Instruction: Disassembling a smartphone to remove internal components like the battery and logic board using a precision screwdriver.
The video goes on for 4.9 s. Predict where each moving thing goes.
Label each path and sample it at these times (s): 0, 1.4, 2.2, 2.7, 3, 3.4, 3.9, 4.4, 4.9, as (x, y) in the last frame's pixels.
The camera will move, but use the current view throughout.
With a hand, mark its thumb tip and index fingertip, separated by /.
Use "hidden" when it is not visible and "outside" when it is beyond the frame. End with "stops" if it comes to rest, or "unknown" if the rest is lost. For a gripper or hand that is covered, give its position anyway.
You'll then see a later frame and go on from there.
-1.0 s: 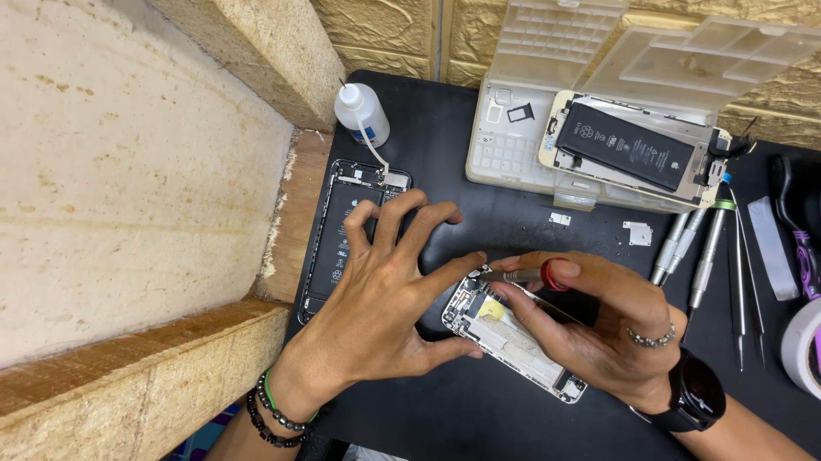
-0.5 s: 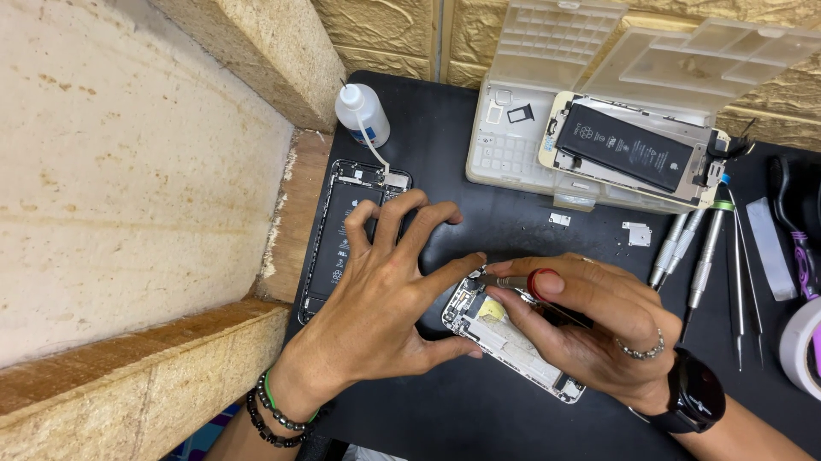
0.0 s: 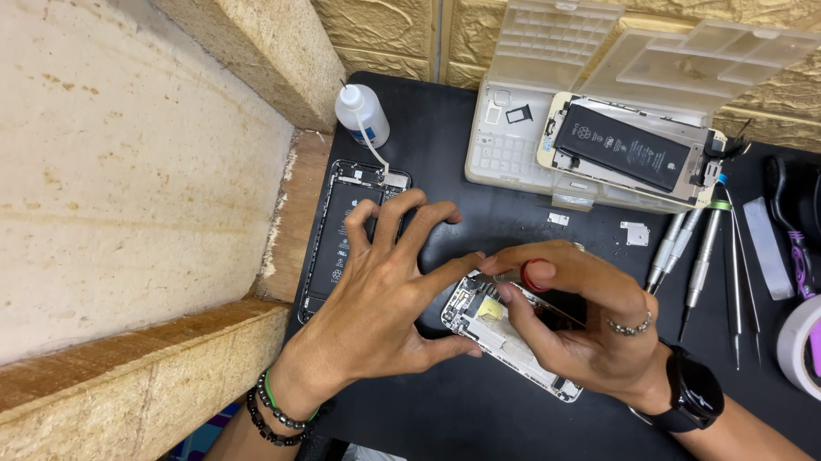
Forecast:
silver precision screwdriver with red cap: (517, 277) (540, 212) (540, 214) (577, 229) (565, 243) (558, 243) (554, 235) (554, 235) (569, 222)
left hand: (484, 354)/(483, 264) (485, 310)/(445, 230) (484, 317)/(461, 237) (484, 316)/(455, 238) (477, 302)/(473, 261) (467, 287)/(475, 271) (473, 293)/(477, 273) (474, 289)/(476, 278) (466, 293)/(472, 293)
right hand: (499, 294)/(538, 270) (526, 229)/(606, 191) (523, 232)/(599, 197) (558, 234)/(652, 207) (541, 251)/(624, 219) (537, 254)/(606, 216) (536, 247)/(611, 203) (533, 250)/(608, 202) (551, 235)/(634, 187)

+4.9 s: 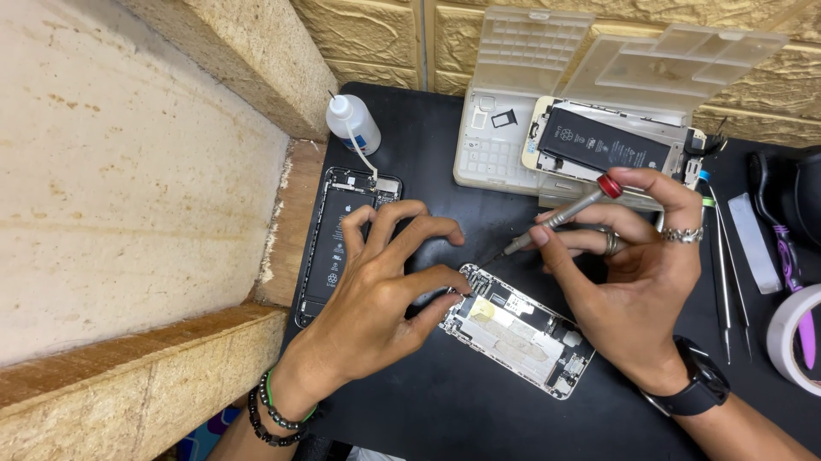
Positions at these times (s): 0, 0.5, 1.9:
silver precision screwdriver with red cap: (554, 220) (577, 203) (569, 211)
small silver metal bracket: (458, 292) (458, 286) (464, 215)
left hand: (457, 292)/(463, 291) (462, 285)/(455, 282) (460, 217)/(467, 205)
right hand: (538, 234)/(614, 184) (559, 212)/(644, 170) (549, 223)/(633, 173)

